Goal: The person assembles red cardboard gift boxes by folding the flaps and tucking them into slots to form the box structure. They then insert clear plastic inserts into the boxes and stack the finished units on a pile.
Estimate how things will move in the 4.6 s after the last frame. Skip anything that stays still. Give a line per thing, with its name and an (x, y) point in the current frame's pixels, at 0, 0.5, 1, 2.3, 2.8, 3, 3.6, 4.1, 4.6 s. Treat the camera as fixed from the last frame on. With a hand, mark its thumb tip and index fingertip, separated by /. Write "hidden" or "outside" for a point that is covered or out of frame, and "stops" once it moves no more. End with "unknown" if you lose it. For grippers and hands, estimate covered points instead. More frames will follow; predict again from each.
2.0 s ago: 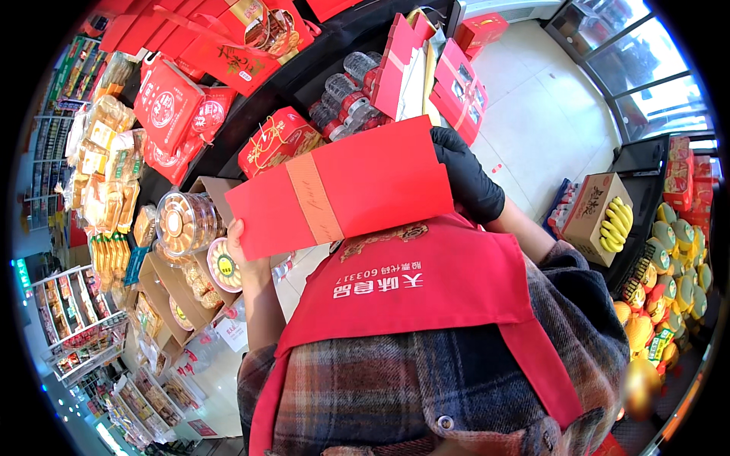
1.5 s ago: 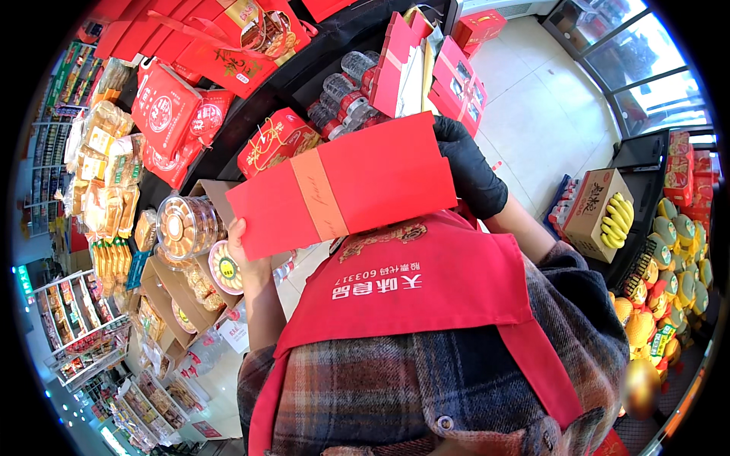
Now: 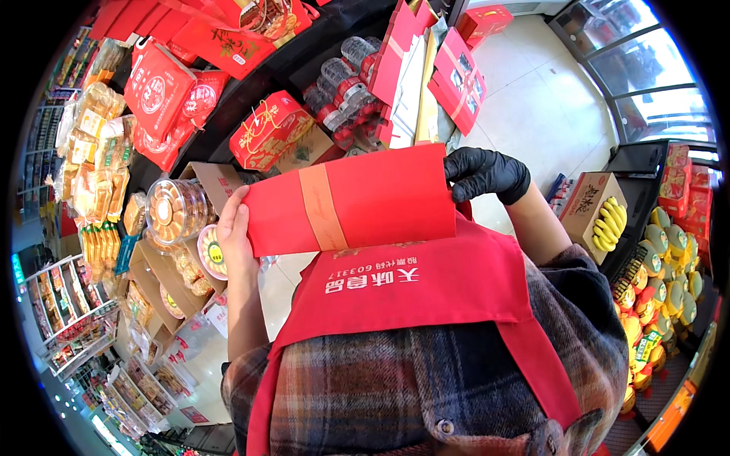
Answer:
red gift box lid with clear window and gold bow print: (348, 202) (345, 197) (354, 209) (356, 215) (373, 199) (371, 200) (355, 223) (339, 225) (339, 223)
left hand: (242, 203)/(246, 188) (240, 211)/(243, 194) (257, 221)/(258, 206) (349, 232)/(337, 220) (364, 267)/(354, 225) (378, 274)/(371, 231) (280, 246)/(287, 221) (257, 266)/(254, 213) (271, 267)/(275, 236)
right hand: (451, 199)/(423, 182) (416, 177)/(392, 154) (438, 179)/(415, 182) (395, 154)/(388, 173) (387, 208)/(389, 196) (398, 231)/(397, 213) (432, 255)/(414, 225) (467, 235)/(446, 203) (465, 229)/(440, 201)

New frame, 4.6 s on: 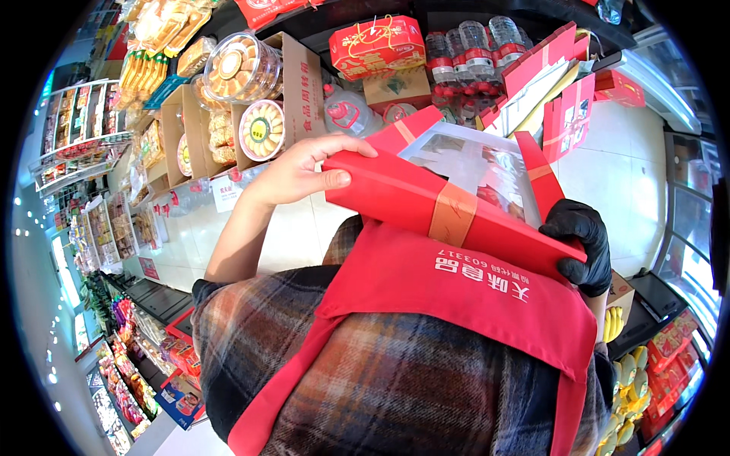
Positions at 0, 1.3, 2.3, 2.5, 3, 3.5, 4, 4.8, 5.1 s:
red gift box lid with clear window and gold bow print: (456, 186) (471, 195) (473, 65) (466, 64) (485, 154) (490, 217) (474, 200) (478, 189) (477, 187)
left hand: (351, 182)/(369, 151) (384, 250)/(382, 211) (245, 72)/(272, 54) (303, 36)/(307, 38) (543, 186)/(517, 172) (335, 255)/(397, 198) (413, 189)/(407, 160) (388, 170)/(398, 162) (389, 198)/(403, 174)
right hand: (554, 271)/(547, 231) (553, 285)/(539, 252) (632, 157)/(632, 143) (658, 162)/(650, 148) (609, 141)/(580, 149) (645, 182)/(611, 211) (563, 167)/(561, 182) (525, 201)/(530, 193) (543, 215)/(540, 197)

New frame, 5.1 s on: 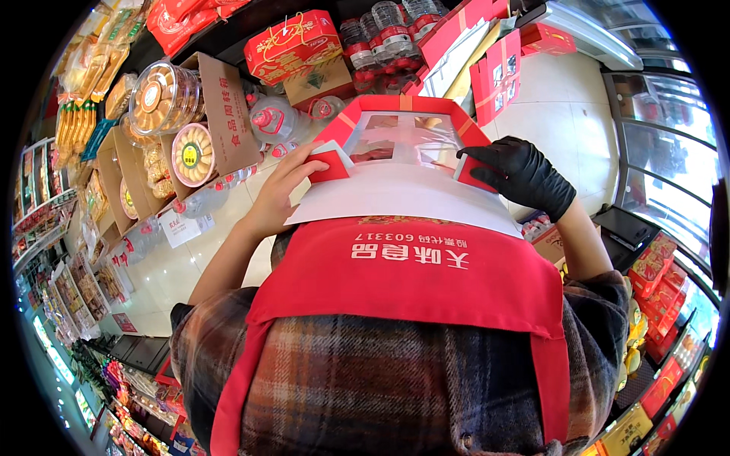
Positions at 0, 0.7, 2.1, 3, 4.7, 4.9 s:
red gift box lid with clear window and gold bow print: (401, 160) (395, 162) (397, 133) (400, 152) (399, 162) (394, 162)
left hand: (316, 193)/(324, 166) (324, 184)/(325, 146) (313, 104)/(324, 111) (388, 143)/(378, 133) (376, 165)/(354, 167) (380, 174)/(351, 175)
right hand: (479, 171)/(472, 154) (483, 178)/(480, 162) (473, 145)/(470, 136) (459, 146)/(453, 141) (458, 184)/(463, 152) (459, 188)/(453, 152)

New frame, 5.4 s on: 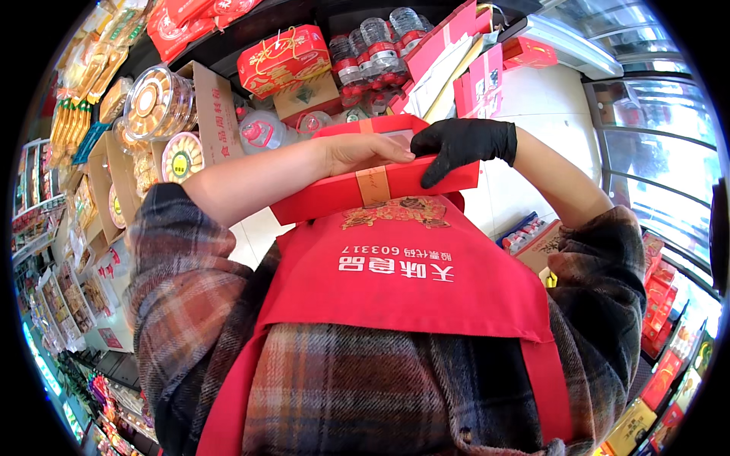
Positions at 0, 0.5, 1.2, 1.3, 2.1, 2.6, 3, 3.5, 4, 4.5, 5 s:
red gift box lid with clear window and gold bow print: (374, 171) (384, 166) (384, 148) (386, 150) (378, 137) (419, 88) hidden hidden hidden hidden hidden
left hand: (407, 153)/(422, 158) (424, 162)/(434, 163) (404, 162)/(392, 162) (399, 160)/(385, 160) (353, 117)/(327, 109) outside unknown
right hand: (429, 187)/(421, 160) (439, 196)/(431, 179) (430, 197)/(435, 173) (430, 200)/(435, 181) (398, 139)/(416, 122) (479, 125)/(472, 55) unknown

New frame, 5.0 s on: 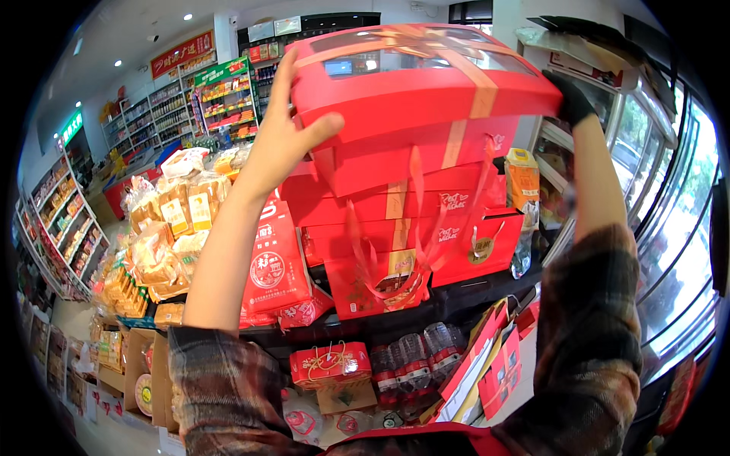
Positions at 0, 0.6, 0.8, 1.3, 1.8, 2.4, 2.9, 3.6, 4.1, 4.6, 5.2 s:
red gift box lid with clear window and gold bow print: (422, 74) (420, 81) (411, 83) (435, 83) (440, 81) (433, 84) (425, 84) (393, 85) (400, 84) (383, 88) (427, 83)
red gift box base with ribbon handles: (416, 150) (416, 150) (416, 150) (428, 139) (430, 142) (424, 135) (418, 140) (386, 145) (397, 149) (384, 149) (423, 150)
left hand: (332, 110)/(292, 50) (349, 93)/(315, 52) (339, 109)/(312, 49) (333, 117)/(304, 63) (333, 115)/(307, 71) (284, 55)/(297, 79) (288, 77)/(294, 84) (236, 91)/(234, 93) (370, 122)/(376, 68) (267, 62)/(265, 83) (320, 105)/(310, 56)
right hand: (543, 70)/(534, 74) (501, 80)/(490, 83) (501, 79)/(491, 86) (512, 87)/(509, 81) (524, 100)/(528, 87) (528, 82)/(513, 91) (522, 88)/(514, 94) (487, 82)/(486, 91) (464, 69)/(471, 78) (525, 102)/(507, 109) (521, 93)/(517, 105)

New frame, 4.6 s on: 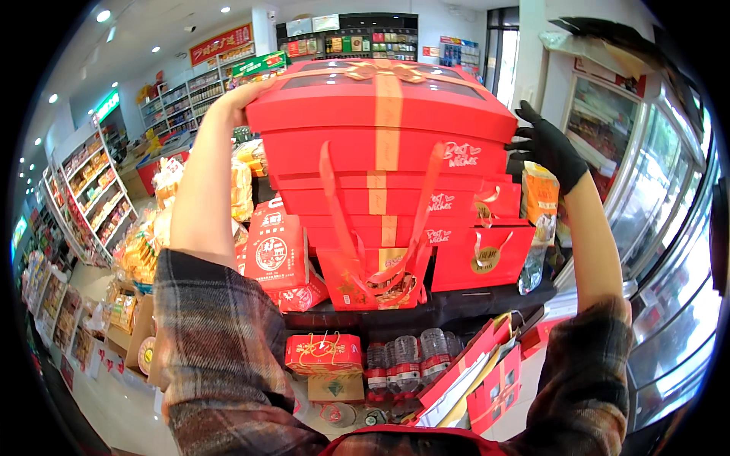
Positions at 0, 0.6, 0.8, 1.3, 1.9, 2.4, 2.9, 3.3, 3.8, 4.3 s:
red gift box lid with clear window and gold bow print: (382, 93) (426, 88) (411, 90) (427, 90) (427, 106) (414, 108) (388, 97) (390, 94) (397, 100) (423, 101)
red gift box base with ribbon handles: (386, 150) (408, 154) (393, 153) (406, 154) (406, 166) (398, 171) (394, 159) (397, 143) (413, 155) (436, 157)
left hand: (281, 72)/(285, 88) (321, 110)/(314, 67) (331, 101)/(317, 63) (316, 67)/(335, 82) (339, 86)/(345, 96) (316, 102)/(304, 103) (354, 131)/(337, 93) (279, 109)/(276, 106) (303, 84)/(314, 92) (424, 112)/(402, 80)
right hand: (529, 105)/(517, 114) (534, 98)/(530, 111) (537, 100)/(524, 101) (533, 86)/(517, 90) (515, 101)/(502, 108) (541, 100)/(543, 115) (498, 96)/(491, 107) (494, 93)/(494, 90) (411, 182)/(432, 132) (485, 125)/(490, 116)

